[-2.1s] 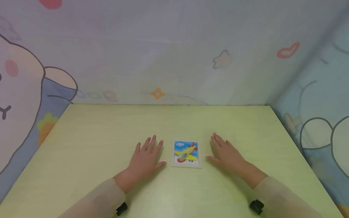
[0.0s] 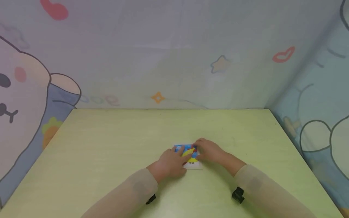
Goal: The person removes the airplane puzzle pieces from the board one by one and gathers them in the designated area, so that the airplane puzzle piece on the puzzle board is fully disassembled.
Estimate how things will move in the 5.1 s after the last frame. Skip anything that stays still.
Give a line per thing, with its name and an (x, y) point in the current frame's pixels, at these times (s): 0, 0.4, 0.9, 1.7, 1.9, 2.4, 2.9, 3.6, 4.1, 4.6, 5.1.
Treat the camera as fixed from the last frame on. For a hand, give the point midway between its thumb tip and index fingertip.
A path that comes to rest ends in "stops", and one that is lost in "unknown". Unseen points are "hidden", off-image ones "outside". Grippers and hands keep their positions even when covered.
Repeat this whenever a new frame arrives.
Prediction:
puzzle piece with red and yellow airplane tail: (194, 148) (194, 149) (195, 148) (194, 148) (194, 148) (194, 147) (194, 147) (200, 146) (204, 147) (208, 147) (214, 146)
right hand: (192, 150) (192, 148) (191, 147) (192, 144) (192, 143) (193, 142) (194, 142) (199, 142) (204, 142) (207, 142) (212, 141)

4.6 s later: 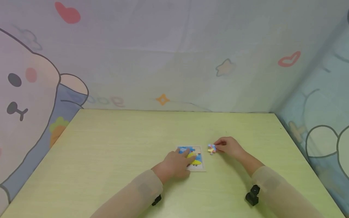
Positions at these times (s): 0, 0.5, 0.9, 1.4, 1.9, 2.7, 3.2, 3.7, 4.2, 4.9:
puzzle piece with red and yellow airplane tail: (212, 149) (217, 148) (223, 149) (231, 149) (244, 149) (253, 148) (257, 147) stops
right hand: (211, 144) (216, 144) (222, 144) (230, 145) (241, 145) (250, 144) (253, 143) (253, 142) (252, 140) (228, 139)

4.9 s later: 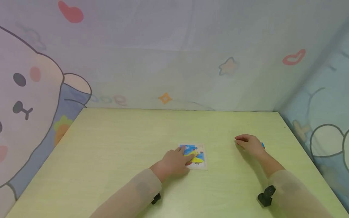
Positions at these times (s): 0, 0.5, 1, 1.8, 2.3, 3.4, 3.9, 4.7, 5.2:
blue sky puzzle piece with yellow tab: (192, 148) (192, 148) (192, 148) (192, 148) (193, 147) (198, 146) (208, 145) (216, 145) (222, 144)
right hand: (231, 138) (215, 138) (199, 141) (195, 146) (194, 146) (200, 142) (209, 142) (217, 141) (222, 140)

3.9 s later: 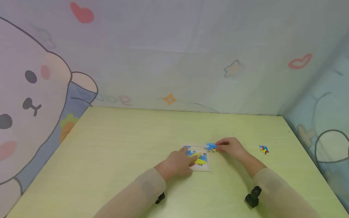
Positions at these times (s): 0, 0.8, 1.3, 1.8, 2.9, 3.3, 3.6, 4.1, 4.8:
blue sky puzzle piece with yellow tab: (211, 147) (219, 147) (225, 146) (234, 145) (247, 144) (248, 146) (249, 148) stops
right hand: (212, 143) (220, 143) (225, 142) (234, 142) (247, 141) (247, 143) (247, 145) (253, 141) (233, 143)

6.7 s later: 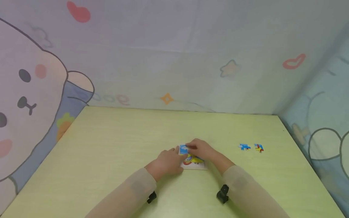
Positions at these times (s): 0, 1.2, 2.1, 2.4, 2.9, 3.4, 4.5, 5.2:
blue puzzle piece with white cloud: (183, 149) (183, 148) (184, 149) (183, 148) (184, 148) (191, 145) (212, 143) (223, 142)
right hand: (185, 145) (186, 144) (185, 144) (184, 142) (184, 142) (191, 140) (211, 137) (222, 137)

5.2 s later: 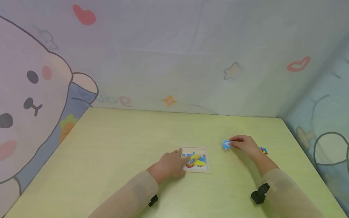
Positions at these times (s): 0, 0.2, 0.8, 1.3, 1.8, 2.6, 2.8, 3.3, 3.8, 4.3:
blue puzzle piece with white cloud: (226, 145) (228, 144) (231, 148) stops
left hand: (186, 161) (186, 161) (186, 160) (186, 161) (186, 161) (186, 161) (185, 161) (186, 160) (191, 165) (192, 166)
right hand: (226, 139) (226, 140) (229, 142) (230, 143) (231, 142) (222, 141) (214, 142) (200, 153) stops

